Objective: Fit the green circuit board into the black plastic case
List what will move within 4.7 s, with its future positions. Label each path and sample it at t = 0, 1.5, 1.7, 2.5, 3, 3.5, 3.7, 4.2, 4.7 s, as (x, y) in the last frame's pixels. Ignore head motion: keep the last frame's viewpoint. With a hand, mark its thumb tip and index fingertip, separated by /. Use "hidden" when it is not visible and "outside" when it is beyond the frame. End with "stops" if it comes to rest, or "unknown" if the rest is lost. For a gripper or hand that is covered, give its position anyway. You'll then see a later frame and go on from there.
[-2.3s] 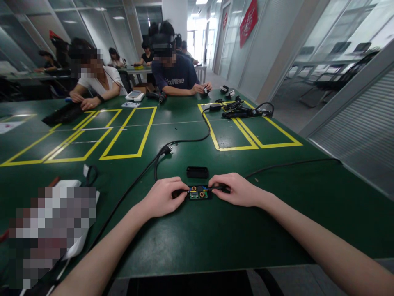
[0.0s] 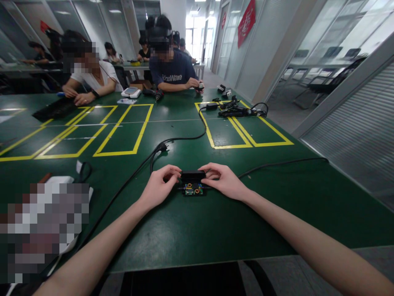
black plastic case lid: (193, 176) (197, 187) (198, 189) (194, 192) (196, 194) (197, 194) (195, 197) (195, 193) (194, 189)
black plastic case base: (194, 194) (198, 193) (199, 194) (195, 197) (197, 199) (198, 198) (196, 202) (199, 199) (195, 194)
left hand: (177, 176)/(181, 175) (191, 194)/(193, 182) (190, 197)/(194, 181) (192, 199)/(191, 193) (201, 204)/(191, 194) (202, 203)/(193, 195) (202, 208)/(192, 197) (198, 193)/(190, 196) (198, 197)/(189, 194)
right hand: (200, 181)/(196, 173) (202, 198)/(192, 184) (203, 195)/(193, 185) (200, 197)/(191, 189) (200, 201)/(196, 189) (199, 202)/(198, 193) (201, 203)/(197, 194) (202, 203)/(191, 186) (202, 196)/(193, 184)

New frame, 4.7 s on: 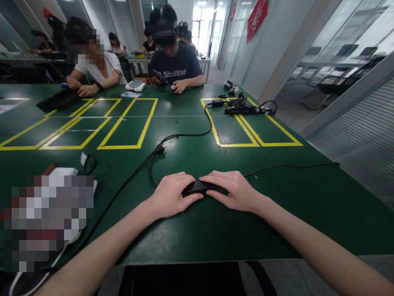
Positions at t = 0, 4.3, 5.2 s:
green circuit board with cables: hidden (282, 144) (202, 192)
black plastic case lid: (198, 187) hidden (197, 169)
black plastic case base: (199, 192) hidden (207, 209)
left hand: (202, 195)/(193, 191) (197, 192)/(198, 195) (200, 195)/(201, 188)
right hand: (206, 194)/(198, 182) (271, 145)/(277, 144) (202, 198)/(195, 189)

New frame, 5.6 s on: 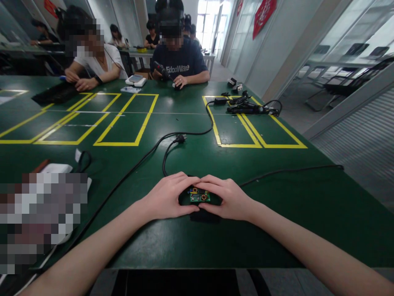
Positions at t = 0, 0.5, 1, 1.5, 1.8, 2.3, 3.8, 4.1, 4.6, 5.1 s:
green circuit board with cables: (199, 196) (200, 191) (201, 191) (202, 187) (201, 186) (199, 183) (198, 187) (197, 186) (196, 185) (196, 183)
black plastic case base: (204, 215) (204, 215) (204, 215) (204, 215) (204, 215) (204, 215) (204, 215) (199, 192) (197, 191) (197, 188)
left hand: (197, 208)/(201, 184) (196, 206)/(201, 175) (194, 202)/(200, 171) (189, 191)/(201, 177) (187, 186)/(191, 185) (186, 183)/(186, 183) (185, 186)/(188, 188) (185, 183)/(186, 188) (184, 183)/(187, 186) (182, 182)/(185, 185)
right hand: (200, 204)/(193, 190) (201, 202)/(193, 183) (201, 198)/(194, 177) (200, 193)/(195, 178) (200, 191)/(195, 176) (207, 181)/(205, 174) (213, 185)/(211, 185) (212, 185)/(209, 184) (207, 191)/(207, 183) (208, 189)/(208, 184)

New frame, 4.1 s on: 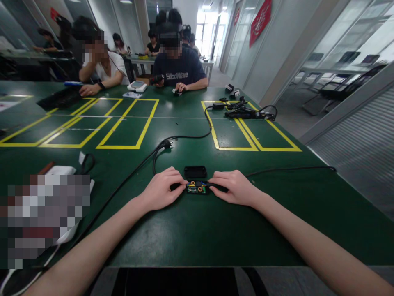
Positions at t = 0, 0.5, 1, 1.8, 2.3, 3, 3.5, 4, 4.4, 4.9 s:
black plastic case lid: (195, 172) (195, 172) (195, 172) (195, 172) (195, 172) (194, 172) (196, 176) (196, 176) (195, 176) (195, 181)
left hand: (185, 185)/(186, 190) (184, 185)/(187, 188) (182, 184)/(185, 188) (180, 183)/(183, 186) (180, 186)/(183, 186) (181, 176)/(184, 172) (184, 176)/(183, 176) (185, 178)/(183, 177) (185, 178)/(183, 177) (182, 171)/(184, 176)
right hand: (211, 187)/(208, 186) (206, 193)/(206, 185) (207, 191)/(207, 186) (209, 188)/(206, 188) (208, 187)/(208, 190) (205, 177)/(205, 175) (206, 177)/(207, 176) (205, 178)/(209, 177) (205, 178)/(211, 180) (211, 174)/(206, 169)

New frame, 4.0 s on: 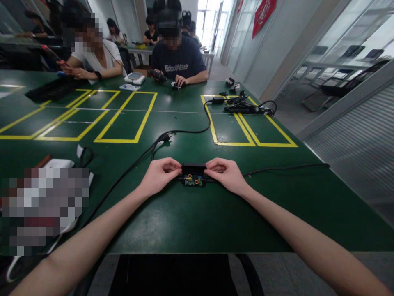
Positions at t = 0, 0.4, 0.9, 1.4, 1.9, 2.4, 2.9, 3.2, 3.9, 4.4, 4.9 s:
black plastic case lid: (193, 170) (193, 170) (193, 174) (194, 179) (194, 179) (194, 181) (194, 178) (195, 178) (195, 186) stops
left hand: (183, 172)/(181, 171) (183, 172)/(181, 171) (180, 165)/(182, 170) (181, 166)/(183, 174) (178, 164)/(184, 175) (189, 190)/(190, 178) (188, 186)/(191, 177) (187, 187)/(191, 176) (192, 190)/(185, 188) (194, 193)/(190, 185) (196, 195)/(190, 187)
right hand: (203, 172)/(206, 171) (202, 172)/(209, 174) (209, 169)/(204, 163) (208, 174)/(200, 164) (206, 188)/(196, 176) (205, 190)/(196, 178) (202, 187)/(195, 175) (201, 185)/(196, 175) (198, 192)/(195, 183) stops

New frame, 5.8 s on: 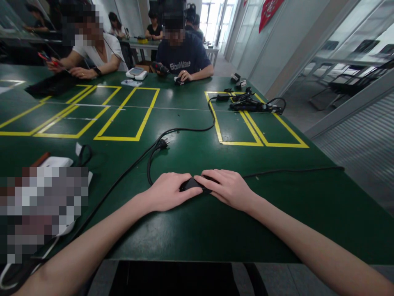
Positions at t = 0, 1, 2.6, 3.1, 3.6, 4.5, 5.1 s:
green circuit board with cables: hidden hidden hidden (271, 142) (280, 142) (274, 141) (282, 139)
black plastic case lid: (195, 185) (203, 187) hidden (279, 136) hidden hidden hidden
black plastic case base: (202, 196) (204, 194) hidden (271, 145) hidden hidden hidden
left hand: (202, 191)/(189, 191) (204, 199)/(196, 184) (199, 191)/(203, 184) (199, 191)/(201, 186) stops

